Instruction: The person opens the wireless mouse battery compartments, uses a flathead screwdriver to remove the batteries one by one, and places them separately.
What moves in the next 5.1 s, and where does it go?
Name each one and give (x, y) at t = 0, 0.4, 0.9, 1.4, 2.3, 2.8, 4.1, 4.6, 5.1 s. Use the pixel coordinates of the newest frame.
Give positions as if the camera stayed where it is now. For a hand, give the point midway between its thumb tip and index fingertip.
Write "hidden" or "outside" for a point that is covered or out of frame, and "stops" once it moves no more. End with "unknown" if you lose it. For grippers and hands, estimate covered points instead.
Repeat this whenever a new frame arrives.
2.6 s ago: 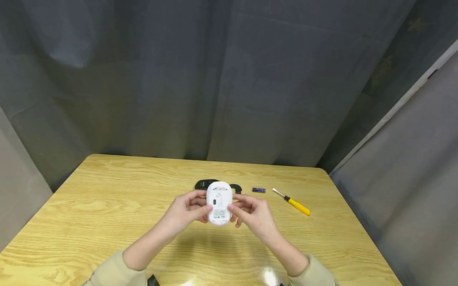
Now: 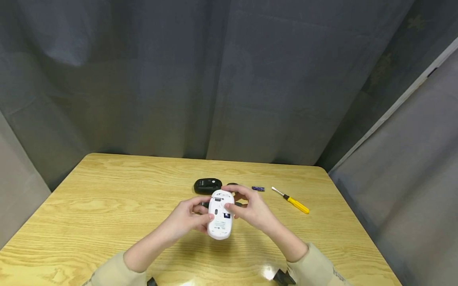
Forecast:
white wireless mouse: hidden (220, 219) (218, 220) (214, 218) (210, 217) hidden (210, 218) (212, 218) (214, 220)
white battery cover: hidden (227, 196) (233, 189) (237, 197) (240, 218) (241, 229) stops
blue AA battery: hidden (227, 216) (224, 213) (221, 211) (215, 209) hidden (216, 210) (218, 210) (220, 213)

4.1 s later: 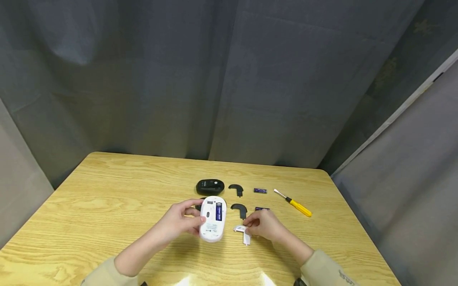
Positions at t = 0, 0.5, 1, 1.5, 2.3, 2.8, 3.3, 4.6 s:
white wireless mouse: (213, 219) (214, 219) (216, 221) (219, 227) (220, 236) (223, 230) (228, 215) (221, 213)
blue AA battery: (219, 211) (221, 211) (223, 214) (227, 221) (229, 231) (231, 227) (236, 216) (227, 217)
left hand: (213, 209) (215, 208) (218, 210) (221, 215) (224, 221) (224, 215) (225, 212) (229, 212)
right hand: (251, 226) (253, 216) (248, 202) (238, 206) (233, 218) (237, 214) (245, 205) (240, 208)

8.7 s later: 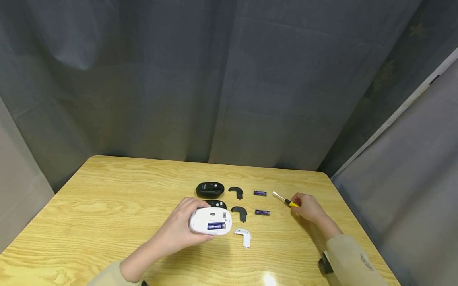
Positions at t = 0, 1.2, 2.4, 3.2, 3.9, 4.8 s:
white wireless mouse: (211, 221) hidden (208, 215) (207, 212) (206, 213) (207, 217)
yellow-handled flathead screwdriver: (293, 205) (290, 187) (275, 185) (258, 204) (251, 215) (249, 219)
blue AA battery: (216, 226) hidden (214, 219) (212, 215) (211, 217) (214, 222)
right hand: (297, 203) (294, 186) (280, 185) (263, 203) (255, 215) (253, 219)

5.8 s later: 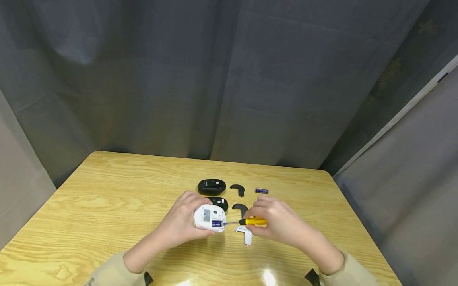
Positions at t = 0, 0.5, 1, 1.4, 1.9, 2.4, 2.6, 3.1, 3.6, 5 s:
white wireless mouse: (210, 218) (210, 218) (211, 218) (210, 218) (210, 216) (209, 210) (209, 209) (209, 207) stops
yellow-handled flathead screwdriver: (248, 222) (247, 223) (247, 223) (246, 223) (251, 218) (255, 214) (254, 213) (251, 212) (251, 211) (271, 198)
blue AA battery: (218, 224) (218, 224) (219, 224) (218, 224) (218, 221) (215, 214) (214, 213) (213, 209) stops
left hand: (220, 218) (221, 219) (221, 218) (221, 218) (219, 215) (217, 210) (216, 208) (216, 206) stops
right hand: (253, 221) (252, 223) (252, 222) (251, 222) (256, 217) (257, 214) (257, 213) (254, 212) (253, 210) (273, 197)

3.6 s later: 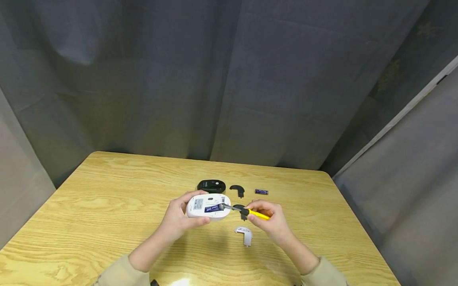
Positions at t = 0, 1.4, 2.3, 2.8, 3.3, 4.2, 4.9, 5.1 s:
yellow-handled flathead screwdriver: (250, 212) (271, 199) (286, 191) (289, 195) (291, 198) (296, 206) stops
right hand: (253, 211) (273, 198) (289, 190) (292, 192) (295, 196) (299, 204) stops

